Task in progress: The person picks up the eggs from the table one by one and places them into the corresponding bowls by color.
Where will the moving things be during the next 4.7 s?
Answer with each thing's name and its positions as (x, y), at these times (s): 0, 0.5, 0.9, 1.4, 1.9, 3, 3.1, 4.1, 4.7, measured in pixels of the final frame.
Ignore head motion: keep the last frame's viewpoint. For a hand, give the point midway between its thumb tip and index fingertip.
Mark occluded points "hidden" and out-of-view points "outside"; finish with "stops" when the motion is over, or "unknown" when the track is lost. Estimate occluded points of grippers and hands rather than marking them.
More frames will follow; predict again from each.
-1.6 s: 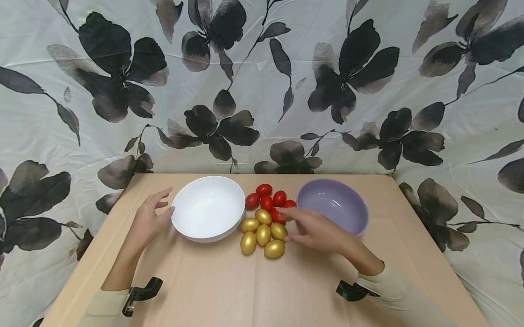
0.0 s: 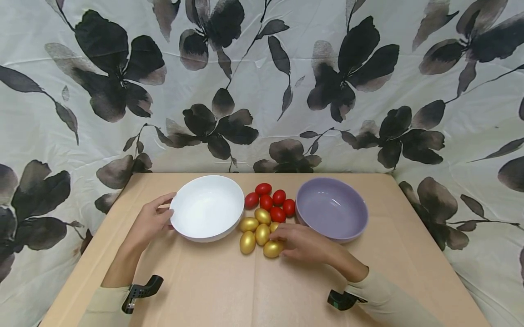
gold egg: (273, 249) (274, 252) (276, 255) (277, 254) (276, 250) (276, 235) (275, 234) (261, 216) (249, 204)
right hand: (273, 250) (272, 254) (274, 257) (274, 257) (274, 254) (273, 238) (273, 236) (258, 217) (246, 207)

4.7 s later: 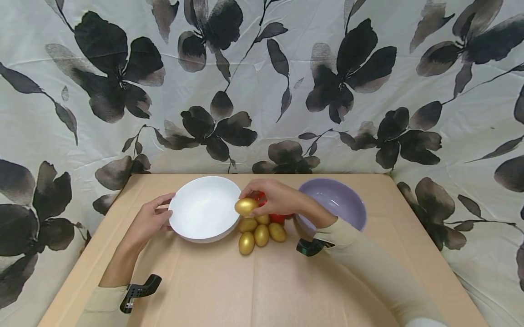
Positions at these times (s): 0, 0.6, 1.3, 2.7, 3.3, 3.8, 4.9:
gold egg: (246, 206) (236, 202) (227, 203) (216, 216) stops
right hand: (244, 209) (233, 204) (223, 204) (213, 217) (216, 213) (222, 212) (244, 231)

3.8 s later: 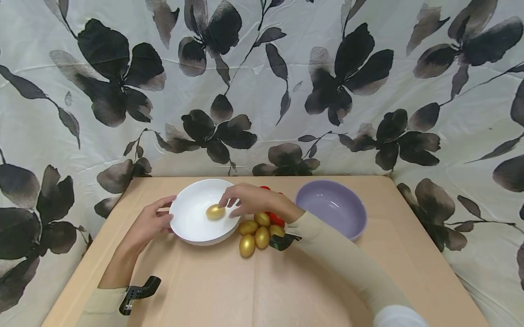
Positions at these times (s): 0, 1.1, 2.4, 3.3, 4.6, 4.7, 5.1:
right hand: (222, 214) (245, 233) (242, 248) (243, 255) (241, 251) stops

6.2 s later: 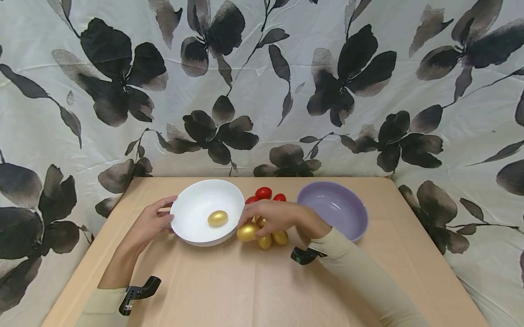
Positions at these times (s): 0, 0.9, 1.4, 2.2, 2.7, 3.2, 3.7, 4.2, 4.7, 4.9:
gold egg: (248, 233) (240, 217) (235, 214) (231, 213) (227, 216) (226, 222) (218, 223) stops
right hand: (243, 237) (238, 221) (231, 217) (224, 217) (220, 220) (220, 225) (227, 213) (243, 212) (251, 221) (251, 224)

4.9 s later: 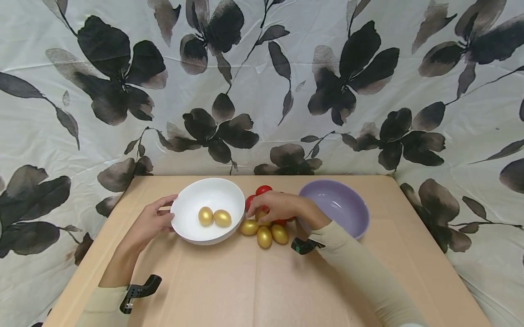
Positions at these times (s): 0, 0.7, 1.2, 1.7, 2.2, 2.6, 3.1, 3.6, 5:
gold egg: (249, 227) (249, 231) (249, 233) (248, 231) (248, 231) (250, 226) (255, 221) (258, 213) (249, 202)
right hand: (252, 223) (246, 230) (246, 234) (245, 234) (243, 234) (245, 230) (249, 225) (253, 217) (245, 205)

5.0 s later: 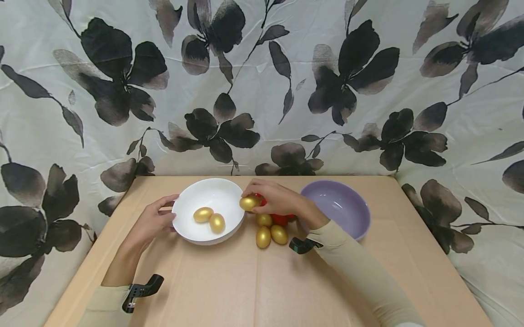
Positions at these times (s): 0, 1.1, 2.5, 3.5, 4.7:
gold egg: (250, 203) (232, 199) (226, 208) (221, 208) (221, 208)
right hand: (245, 206) (228, 201) (222, 209) (227, 207) (254, 219)

